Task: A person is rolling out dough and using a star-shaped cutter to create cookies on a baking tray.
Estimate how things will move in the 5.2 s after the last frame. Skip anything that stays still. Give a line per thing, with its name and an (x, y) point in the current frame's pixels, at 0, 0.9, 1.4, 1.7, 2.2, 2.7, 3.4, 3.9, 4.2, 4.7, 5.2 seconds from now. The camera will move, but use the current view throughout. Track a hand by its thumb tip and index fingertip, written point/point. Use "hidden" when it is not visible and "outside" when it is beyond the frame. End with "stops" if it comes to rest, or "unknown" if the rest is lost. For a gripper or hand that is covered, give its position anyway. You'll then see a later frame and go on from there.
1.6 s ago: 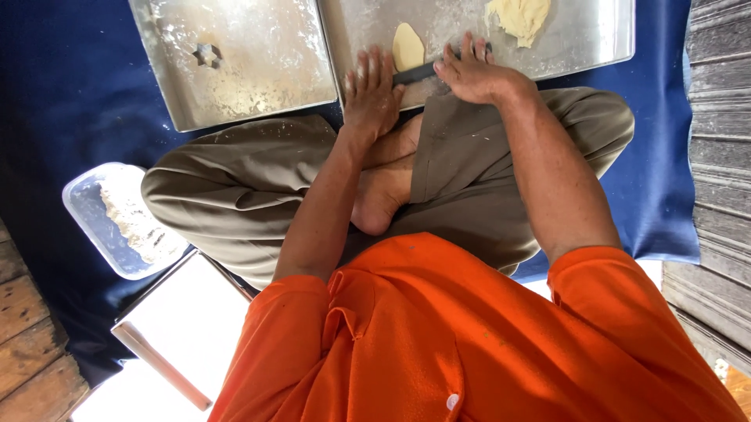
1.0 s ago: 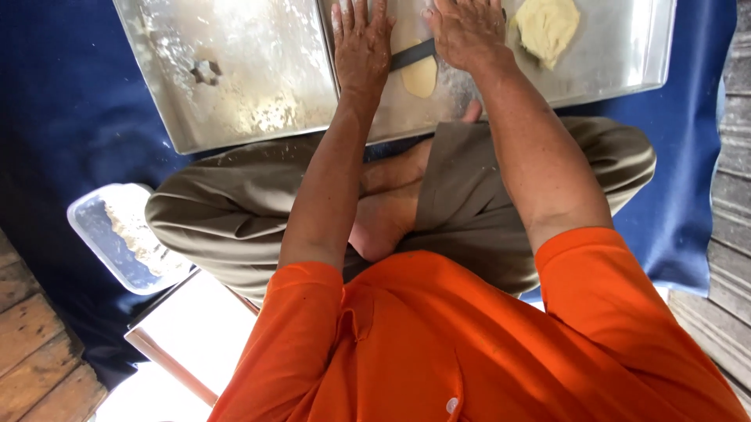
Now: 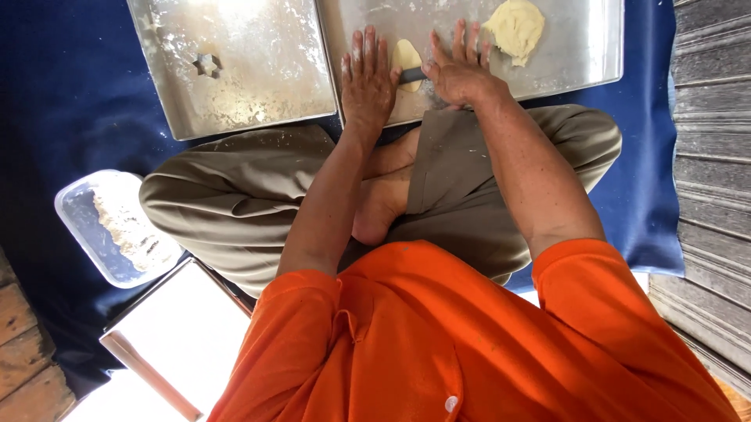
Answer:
dark grey rolling pin: (418, 73) outside outside outside outside outside outside outside outside outside outside
small flattened piece of dough: (407, 63) (407, 63) (407, 63) (407, 63) (402, 59) (402, 58) (403, 30) (396, 36) (407, 33) (398, 31) (404, 29)
left hand: (397, 69)/(380, 36) (383, 57)/(386, 35) (399, 31)/(399, 30) (396, 30)/(396, 29) (393, 35)/(395, 35) (399, 39)/(401, 43) (391, 29)/(396, 31) (388, 40)/(377, 16) (400, 40)/(399, 20) (387, 16)/(396, 2) (376, 26)/outside
right hand: (430, 64)/(438, 34) (456, 32)/(466, 22) (459, 17)/outside (438, 18)/(432, 0) (428, 37)/(417, 20) (414, 46)/(411, 48) (422, 29)/(411, 21) (454, 12)/outside (418, 22)/(421, 19) (445, 8)/outside (455, 21)/outside

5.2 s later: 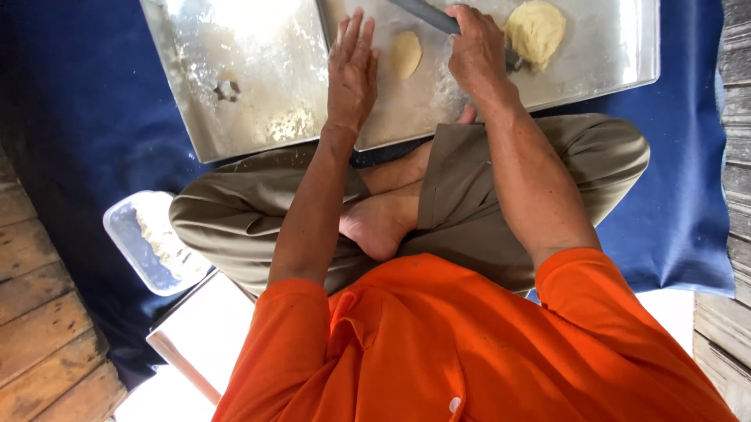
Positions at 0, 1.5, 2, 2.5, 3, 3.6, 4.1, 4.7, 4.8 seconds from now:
dark grey rolling pin: (446, 22) (413, 31) (420, 71) (415, 120) stops
small flattened piece of dough: (405, 55) (405, 55) (405, 55) (405, 55) (424, 55) (426, 61) (421, 65) (351, 54) (320, 62)
left hand: (379, 55)/(374, 26) (398, 36)/(381, 6) (392, 103)/(385, 68) (377, 144)/(378, 116) (319, 133)/(316, 117) (315, 131)/(311, 114) (312, 129)/(311, 113) (338, 143)/(340, 126) (347, 144)/(350, 131)

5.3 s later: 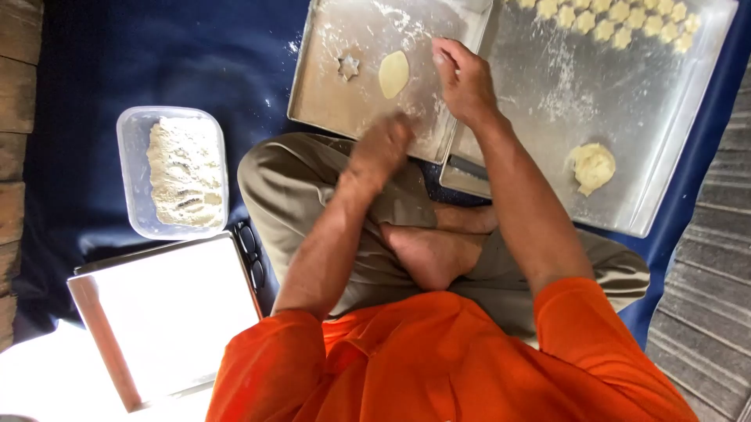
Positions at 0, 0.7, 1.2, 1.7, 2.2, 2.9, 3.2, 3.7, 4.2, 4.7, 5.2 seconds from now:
metal star-shaped cookie cutter: (347, 67) (349, 57) (389, 64) (383, 65) (383, 68) (388, 74) (390, 71) (391, 71) (397, 65) (398, 66) (392, 69)
left hand: (407, 131)/(410, 121) (347, 67)/(349, 47) (378, 72)/(388, 53) (364, 56)/(364, 50) (373, 65)/(360, 73) (379, 71)/(366, 72) (383, 71)/(378, 59) (389, 76)/(389, 68) (389, 75)/(387, 62) (384, 75)/(394, 58) (373, 71)/(373, 73)
right hand: (440, 60)/(435, 46) (529, 154)/(523, 146) (523, 151)/(519, 145) (504, 138)/(507, 125) (396, 60)/(406, 70) (398, 67)/(408, 72) (402, 63)/(409, 66) (407, 61)/(405, 63) (411, 56)/(405, 57) (400, 58)/(393, 62) (400, 65)/(401, 65)

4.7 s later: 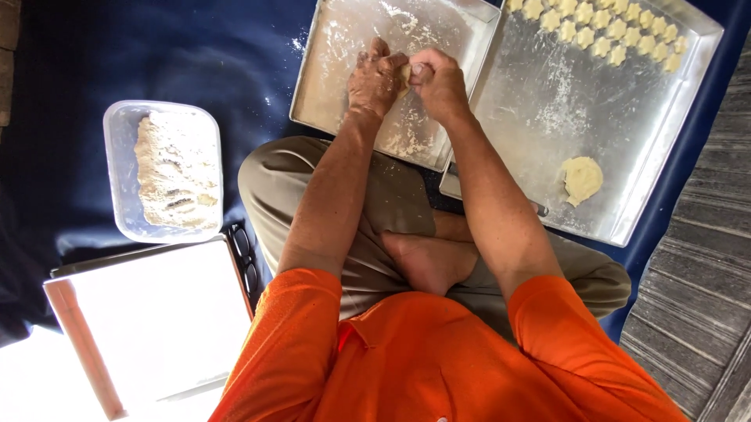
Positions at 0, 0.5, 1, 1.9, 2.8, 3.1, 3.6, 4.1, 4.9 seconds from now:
small flattened piece of dough: (405, 77) (396, 86) (365, 95) (366, 87) (359, 69) (359, 70) (358, 70) (353, 68) hidden
metal star-shaped cookie cutter: (412, 73) (404, 74) (398, 76) (398, 75) (399, 83) (397, 87) (398, 87) (415, 93) hidden
star-shaped dough cookie: hidden hidden (398, 77) (398, 75) (399, 83) (397, 87) (397, 87) (391, 86) (390, 90)
left hand: (394, 78)/(406, 62) (382, 72)/(381, 74) (349, 78)/(355, 78) (363, 87)/(358, 70) (364, 97)/(374, 64) (366, 97)/(375, 64) (368, 94)/(375, 65) (358, 87)/(365, 64) (363, 81)/(369, 61)
right hand: (416, 66)/(409, 69) (414, 71)/(414, 71) (409, 73)/(408, 71) (394, 89)/(397, 63) (391, 94)/(398, 73) (393, 96)/(397, 72) (393, 98)/(395, 75) (416, 95)/(408, 80) (402, 95)/(394, 75)

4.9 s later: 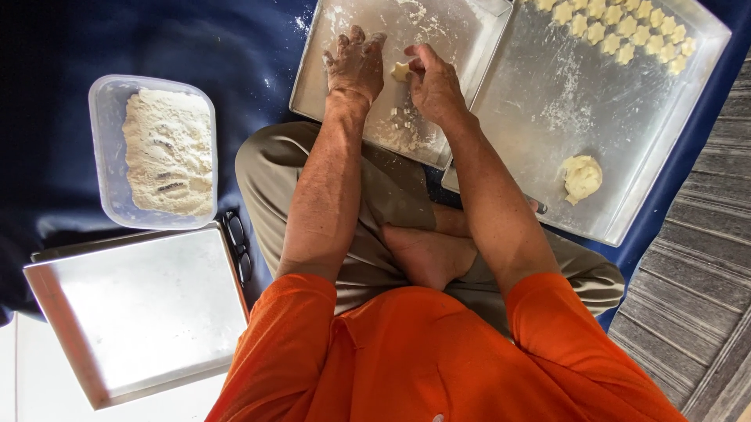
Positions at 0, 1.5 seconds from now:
star-shaped dough cookie: (400, 71) (624, 68)
left hand: (371, 59)/(379, 38) (438, 83)/(437, 76)
right hand: (412, 77)/(406, 55) (618, 77)/(634, 69)

